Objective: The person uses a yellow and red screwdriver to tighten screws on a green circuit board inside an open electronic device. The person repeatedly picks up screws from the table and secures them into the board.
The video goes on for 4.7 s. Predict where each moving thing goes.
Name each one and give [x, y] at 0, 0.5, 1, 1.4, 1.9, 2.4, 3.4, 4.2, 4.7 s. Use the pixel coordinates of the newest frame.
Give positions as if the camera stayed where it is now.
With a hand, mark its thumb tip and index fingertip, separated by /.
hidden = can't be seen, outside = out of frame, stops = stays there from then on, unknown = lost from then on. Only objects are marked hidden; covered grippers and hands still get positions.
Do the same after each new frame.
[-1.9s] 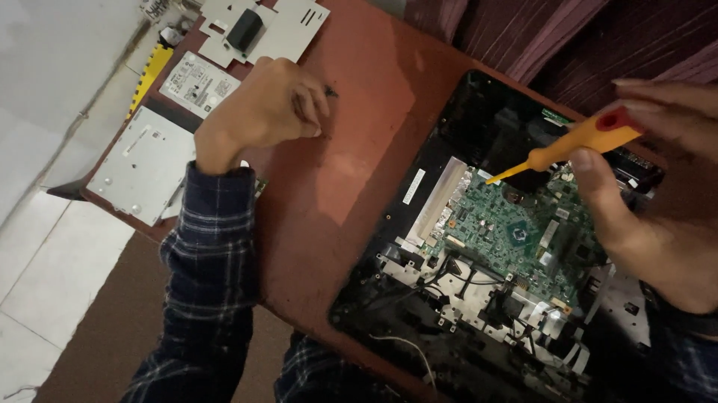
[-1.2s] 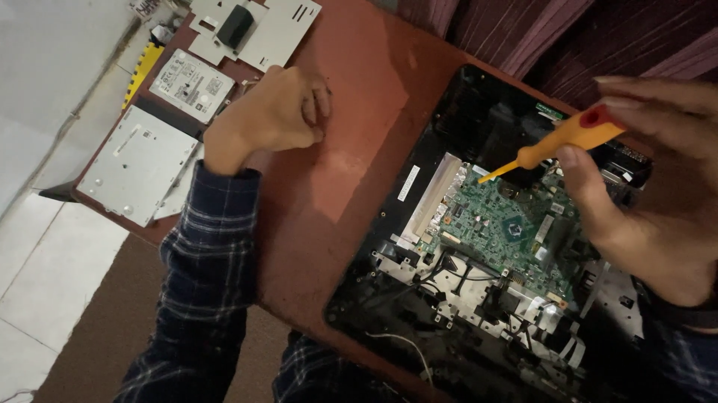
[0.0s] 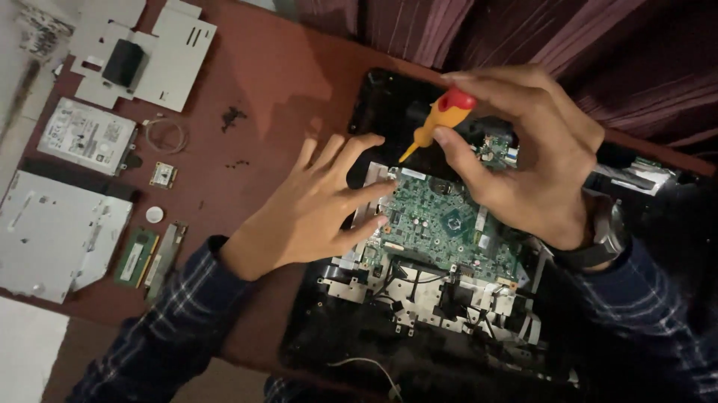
yellow and red screwdriver: [436, 123] [433, 128] [420, 138] [413, 138] [416, 133] [413, 126] [416, 126] [415, 133] [415, 132]
left hand: [384, 219]/[390, 185] [380, 216]/[392, 189] [388, 201]/[390, 168] [417, 153]/[408, 148] [406, 152]/[416, 150] [411, 156]/[413, 139] [410, 152]/[406, 139] [415, 159]/[409, 137] [408, 157]/[416, 134]
right hand: [433, 127]/[462, 82] [429, 129]/[451, 87] [415, 150]/[434, 117] [411, 139]/[428, 109] [415, 136]/[425, 111] [418, 135]/[431, 107] [424, 125]/[433, 100] [424, 134]/[431, 116] [421, 132]/[434, 114]

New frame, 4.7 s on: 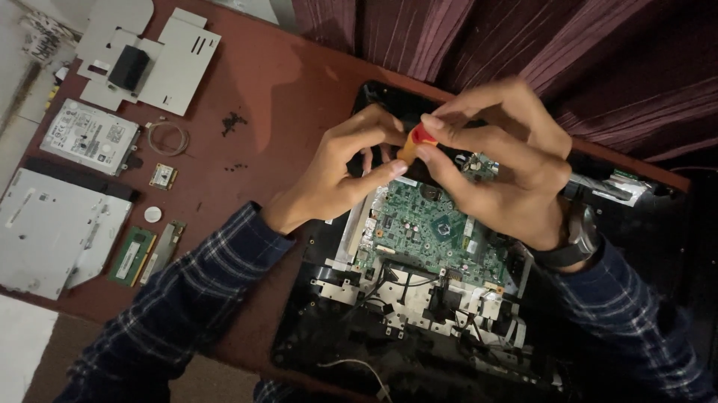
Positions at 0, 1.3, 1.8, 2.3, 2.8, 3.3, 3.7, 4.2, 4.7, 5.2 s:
right hand: [419, 145]/[431, 128] [426, 130]/[444, 143] [420, 146]/[434, 122] [420, 145]/[446, 155] [432, 137]/[426, 123] [415, 144]/[430, 123] [408, 153]/[428, 138] [407, 154]/[437, 138] [424, 141]/[445, 140] [431, 132]/[433, 112]

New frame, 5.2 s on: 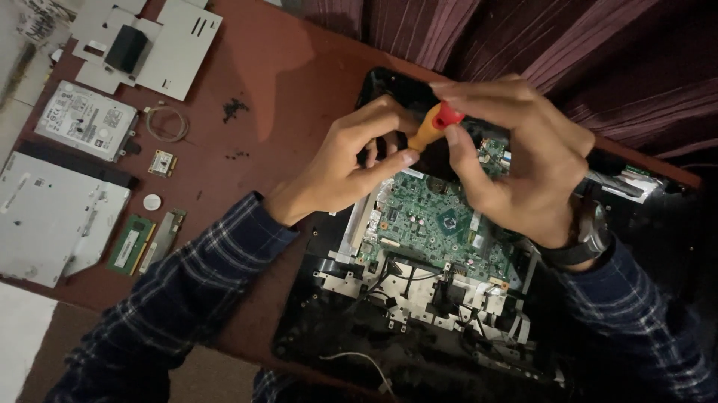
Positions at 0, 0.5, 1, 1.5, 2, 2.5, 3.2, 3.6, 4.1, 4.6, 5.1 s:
yellow and red screwdriver: [430, 129] [428, 129] [423, 142] [426, 141] [428, 134] [431, 128] [425, 130] [424, 136] [427, 135] [424, 131] [427, 136]
left hand: [416, 156]/[425, 138] [421, 157]/[422, 137] [426, 168]/[417, 145] [419, 165]/[425, 145] [421, 161]/[426, 139] [417, 152]/[430, 136] [423, 157]/[418, 139] [418, 153]/[427, 135] [417, 157]/[427, 133] [423, 161]/[418, 136] [425, 167]/[418, 141]
right hand: [447, 122]/[450, 101] [436, 127]/[449, 125] [423, 150]/[444, 125] [423, 147]/[447, 131] [428, 142]/[452, 138] [443, 130]/[444, 114] [423, 137]/[439, 117] [433, 133]/[435, 121] [431, 131]/[457, 143] [425, 134]/[442, 115] [424, 144]/[457, 139]

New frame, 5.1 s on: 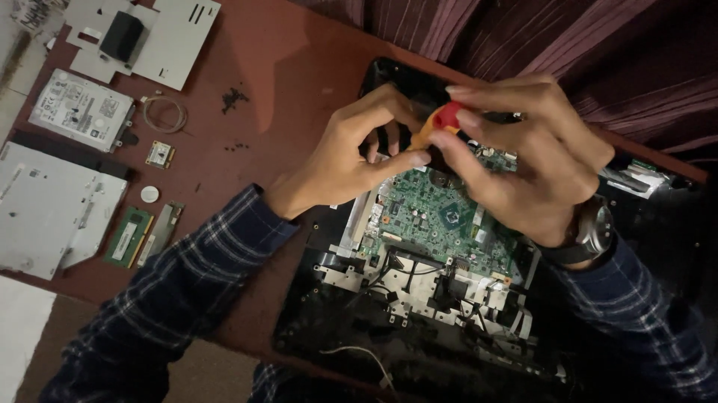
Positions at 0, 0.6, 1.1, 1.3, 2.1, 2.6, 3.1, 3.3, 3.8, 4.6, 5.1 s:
yellow and red screwdriver: [432, 128] [436, 120] [433, 119] [431, 118] [490, 88] [514, 84] [505, 95] [499, 96] [493, 97] [492, 98] [517, 87]
small black screw: hidden hidden hidden hidden [414, 136] [379, 122] [241, 164] [246, 156] [245, 154] [247, 145] hidden
left hand: [429, 160]/[423, 132] [424, 150]/[428, 129] [423, 147]/[427, 131] [422, 146]/[425, 122] [417, 150]/[417, 136] [374, 130]/[381, 116] [243, 170]/[243, 163] [249, 161]/[241, 150] [244, 158]/[243, 148] [248, 151]/[245, 138] [375, 199]/[379, 153]
right hand: [429, 135]/[464, 130] [435, 119]/[462, 103] [438, 119]/[446, 91] [423, 126]/[448, 93] [498, 81]/[552, 46] [523, 74]/[600, 26] [517, 80]/[575, 48] [503, 88]/[560, 53] [492, 90]/[546, 56] [492, 91]/[542, 57] [519, 73]/[586, 34]

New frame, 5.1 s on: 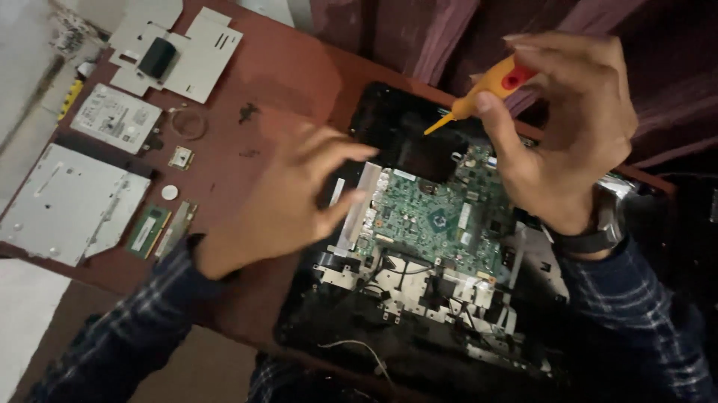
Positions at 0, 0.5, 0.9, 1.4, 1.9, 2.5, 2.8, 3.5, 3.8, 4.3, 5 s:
yellow and red screwdriver: [479, 95] [501, 134] [499, 142] [501, 141] [500, 141] [498, 143] [496, 144] [495, 149] [495, 146] [499, 146] [504, 143]
left hand: [368, 195]/[371, 155] [462, 172]/[463, 167] [460, 175]/[468, 168] [460, 175]/[468, 168] [458, 169]/[465, 163] [461, 173]/[466, 167] [459, 173]/[466, 165] [454, 176]/[465, 168] [453, 173]/[464, 168] [454, 169]/[462, 169] [441, 165]/[457, 167]
right hand: [481, 83]/[527, 52] [503, 131]/[525, 106] [497, 142]/[523, 118] [497, 143]/[531, 116] [493, 143]/[530, 114] [488, 148]/[526, 117] [491, 151]/[521, 122] [503, 149]/[525, 137] [516, 141]/[531, 139] [522, 139]/[547, 130] [532, 135]/[544, 125]

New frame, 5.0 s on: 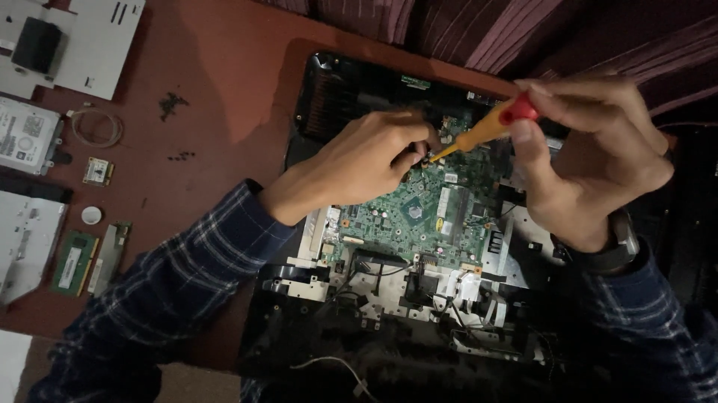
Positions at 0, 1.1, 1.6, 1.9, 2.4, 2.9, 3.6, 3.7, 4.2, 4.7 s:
right hand: [521, 117]/[535, 104] [509, 129]/[529, 114] [487, 133]/[518, 104] [508, 126]/[519, 92] [511, 124]/[522, 99] [513, 128]/[529, 99] [506, 127]/[537, 117] [507, 126]/[534, 108] [512, 122]/[534, 102] [511, 124]/[528, 107]

